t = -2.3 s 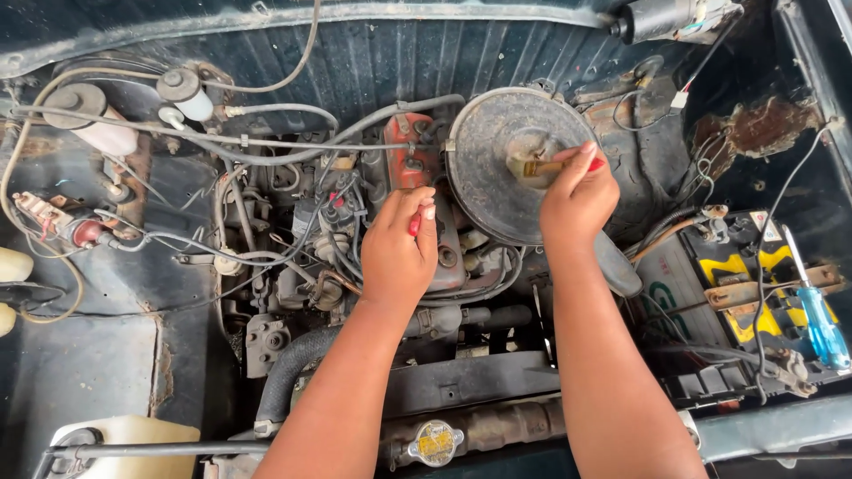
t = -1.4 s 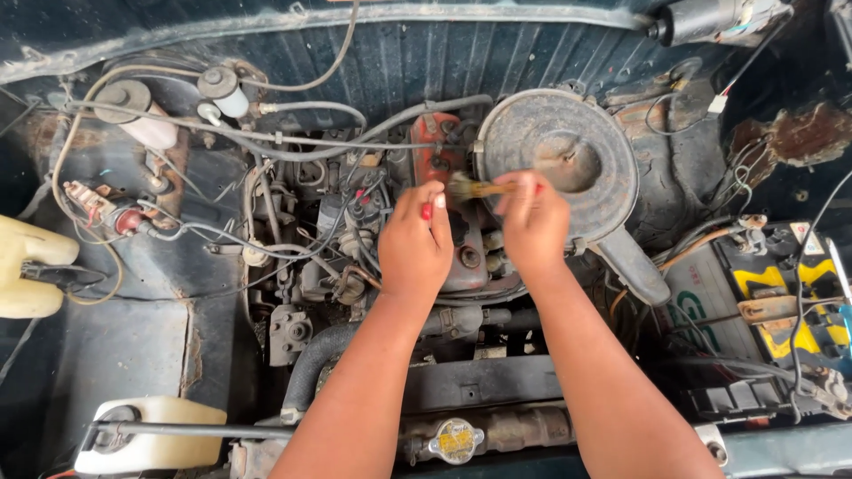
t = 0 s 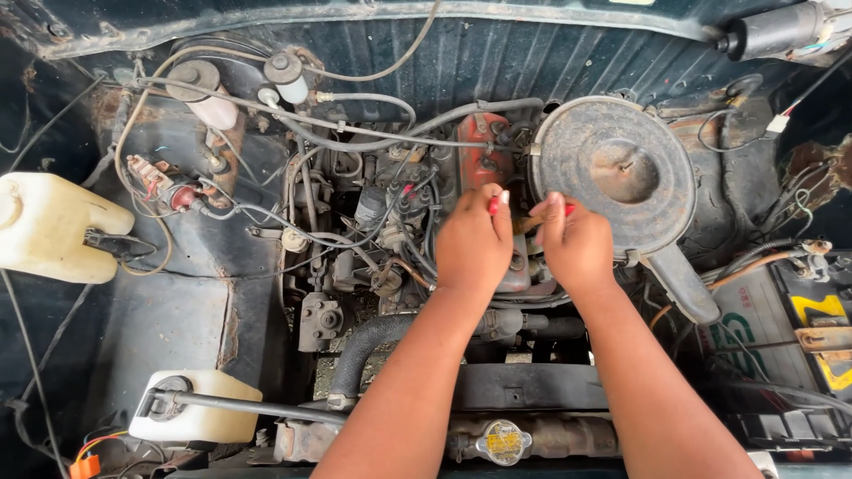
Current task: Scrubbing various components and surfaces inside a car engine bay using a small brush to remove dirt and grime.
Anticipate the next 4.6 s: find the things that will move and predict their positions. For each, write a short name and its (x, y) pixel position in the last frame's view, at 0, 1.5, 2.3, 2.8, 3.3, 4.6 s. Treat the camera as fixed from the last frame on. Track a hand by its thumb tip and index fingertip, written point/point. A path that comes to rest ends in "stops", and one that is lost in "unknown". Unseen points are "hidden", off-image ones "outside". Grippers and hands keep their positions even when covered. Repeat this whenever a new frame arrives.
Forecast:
red-handled brush with gold ferrule and pale bristles: (535, 220) (429, 173) (386, 173) (481, 159) (487, 177) (596, 204)
red-handled brush with dark head: (494, 205) (560, 294) (560, 293) (560, 293) (559, 294) (487, 238)
left hand: (507, 198)/(500, 196) (532, 290)/(532, 287) (534, 274)/(535, 279) (534, 286)/(530, 279) (554, 276)/(534, 279) (508, 196)/(532, 196)
right hand: (558, 197)/(533, 220) (433, 141)/(439, 171) (394, 140)/(395, 169) (479, 152)/(490, 154) (479, 161)/(498, 176) (655, 195)/(616, 197)

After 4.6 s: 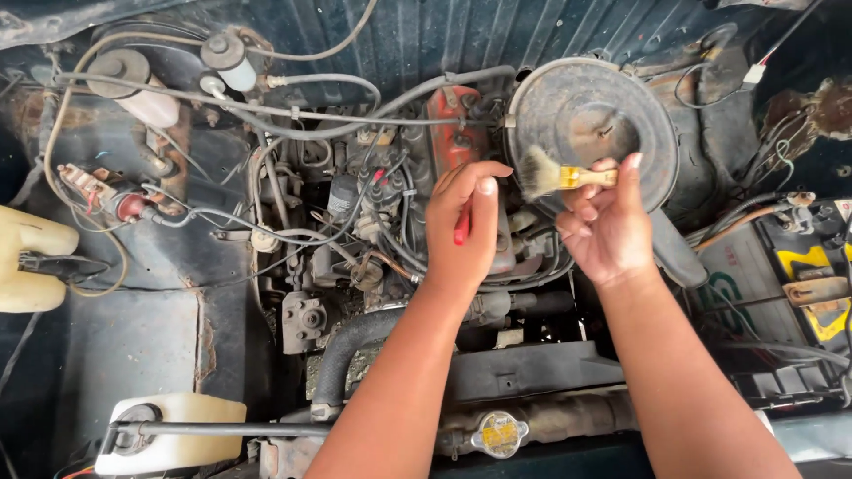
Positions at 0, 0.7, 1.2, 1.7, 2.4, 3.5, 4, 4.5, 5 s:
red-handled brush with gold ferrule and pale bristles: (578, 177) (559, 180) (630, 165) (644, 152) (654, 147) (579, 191) (569, 203) (523, 222) (514, 218)
red-handled brush with dark head: (463, 226) (485, 236) (501, 235) (501, 237) (507, 238) (477, 228) (477, 226) (449, 218) (433, 210)
left hand: (482, 178)/(508, 176) (534, 193)/(519, 187) (525, 196)/(546, 175) (522, 197)/(546, 171) (528, 197)/(549, 174) (483, 182)/(499, 166) (482, 181)/(499, 171) (449, 173)/(467, 166) (432, 169)/(451, 162)
right hand: (639, 162)/(599, 168) (607, 154)/(565, 162) (646, 155)/(625, 169) (664, 140)/(641, 148) (679, 139)/(650, 146) (597, 174)/(572, 192) (582, 183)/(565, 202) (517, 206)/(522, 227) (499, 215)/(505, 215)

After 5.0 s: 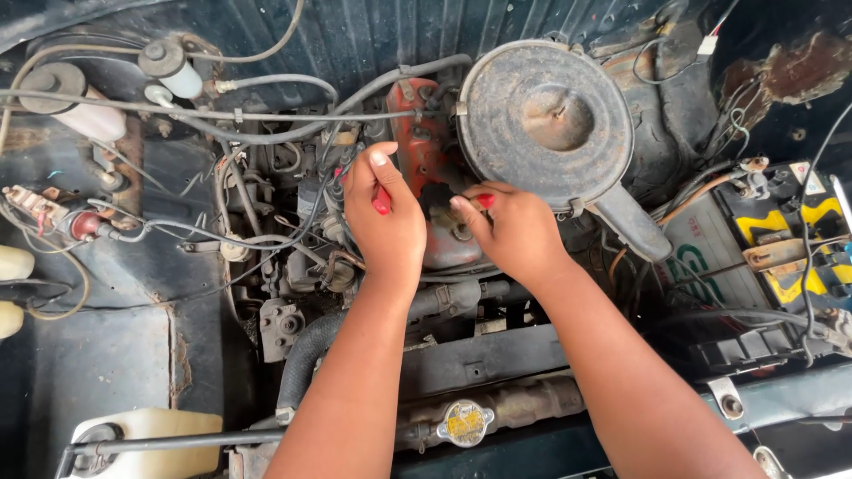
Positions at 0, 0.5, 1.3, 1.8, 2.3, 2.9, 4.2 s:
red-handled brush with gold ferrule and pale bristles: (471, 204) (493, 204) (491, 198) (509, 253) (509, 268) (492, 364) (527, 341)
red-handled brush with dark head: (382, 200) (402, 203) (440, 203) (462, 222) (440, 309) (435, 401) (428, 359)
left hand: (376, 158)/(397, 150) (396, 160)/(411, 156) (456, 176)/(440, 183) (465, 202)/(451, 201) (437, 284)/(431, 280) (431, 370)/(418, 356) (432, 361)/(417, 330)
right hand: (455, 201)/(464, 201) (483, 182)/(499, 217) (475, 197)/(505, 231) (494, 243)/(498, 255) (504, 266)/(497, 261) (485, 377)/(488, 348) (534, 341)/(522, 342)

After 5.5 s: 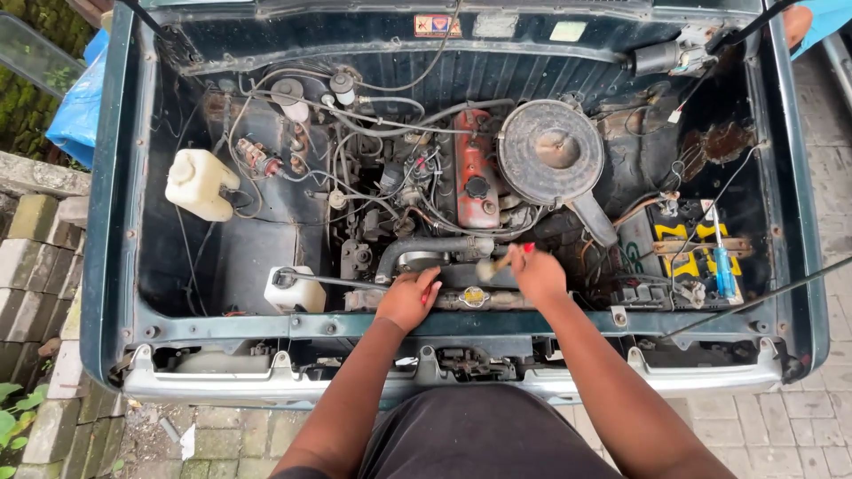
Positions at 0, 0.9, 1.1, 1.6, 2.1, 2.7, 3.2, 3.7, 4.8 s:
red-handled brush with gold ferrule and pale bristles: (503, 261) (491, 233) (497, 232) (497, 234) (473, 246) (468, 249) (407, 261) (383, 265) (351, 308)
red-handled brush with dark head: (426, 295) (392, 285) (392, 284) (392, 285) (391, 283) (386, 285) (342, 286) (294, 307) (294, 311)
left hand: (438, 287)/(438, 271) (398, 272)/(396, 264) (399, 272)/(397, 265) (399, 272)/(395, 265) (397, 270)/(393, 263) (393, 271)/(390, 261) (349, 275)/(346, 264) (309, 293)/(314, 274) (306, 294)/(310, 273)
right hand: (512, 258)/(522, 277) (490, 235)/(499, 246) (496, 235)/(503, 247) (500, 230)/(500, 232) (475, 243)/(476, 263) (470, 245)/(479, 263) (409, 261)/(416, 269) (393, 264)/(399, 271) (349, 315)/(348, 310)

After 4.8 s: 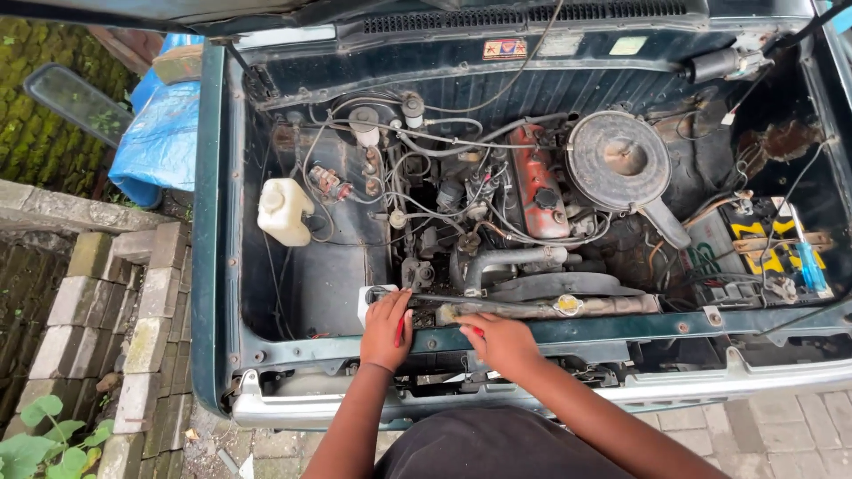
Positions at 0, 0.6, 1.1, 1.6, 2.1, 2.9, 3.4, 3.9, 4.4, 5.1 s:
red-handled brush with gold ferrule and pale bristles: (462, 322) (417, 285) (397, 274) (402, 267) (478, 285) (493, 308) (540, 294) (554, 306) (499, 328) (524, 327)
red-handled brush with dark head: (399, 329) (368, 318) stops
left hand: (410, 311)/(410, 291) (365, 302)/(360, 287) (366, 303)/(364, 292) (370, 308)/(367, 302) stops
right hand: (463, 329)/(458, 324) (414, 281)/(422, 289) (389, 274)/(401, 282) (399, 263)/(412, 282) (480, 278)/(482, 297) (501, 304)/(489, 303) (548, 296)/(553, 310) (555, 308)/(552, 305) (509, 331)/(493, 326) (530, 334)/(520, 326)

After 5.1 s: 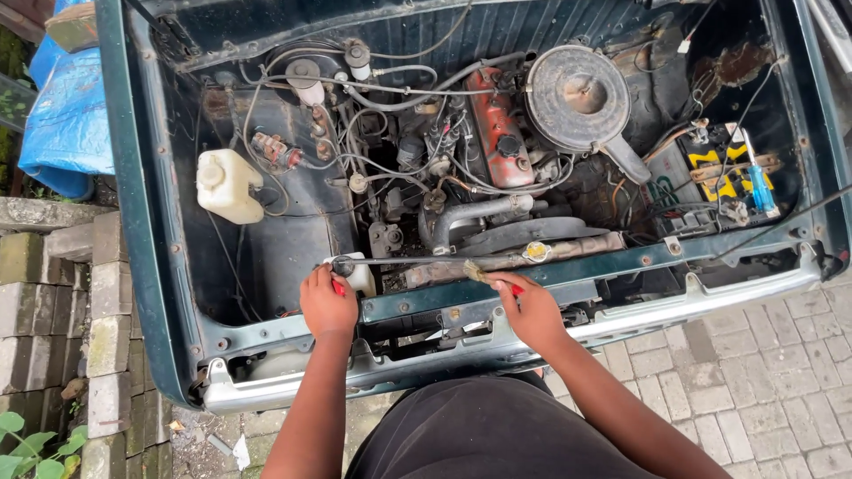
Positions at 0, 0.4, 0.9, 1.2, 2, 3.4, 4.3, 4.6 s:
red-handled brush with gold ferrule and pale bristles: (493, 279) (581, 257) (571, 233) (575, 220) (540, 222) (562, 223) (616, 218) (609, 237)
red-handled brush with dark head: (337, 286) (329, 291) (454, 268) (480, 275) (481, 273) (484, 249) (519, 263) (517, 265)
left hand: (334, 276)/(332, 269) (327, 276)/(328, 269) (451, 256)/(461, 235) (482, 268)/(490, 242) (485, 266)/(491, 243) (491, 239)/(489, 225) (528, 254)/(524, 239) (526, 254)/(521, 242)
right hand: (499, 286)/(489, 279) (588, 264)/(580, 259) (579, 228)/(569, 234) (573, 217)/(577, 229) (541, 219)/(550, 237) (570, 218)/(568, 238) (614, 221)/(612, 217) (624, 222)/(610, 246)

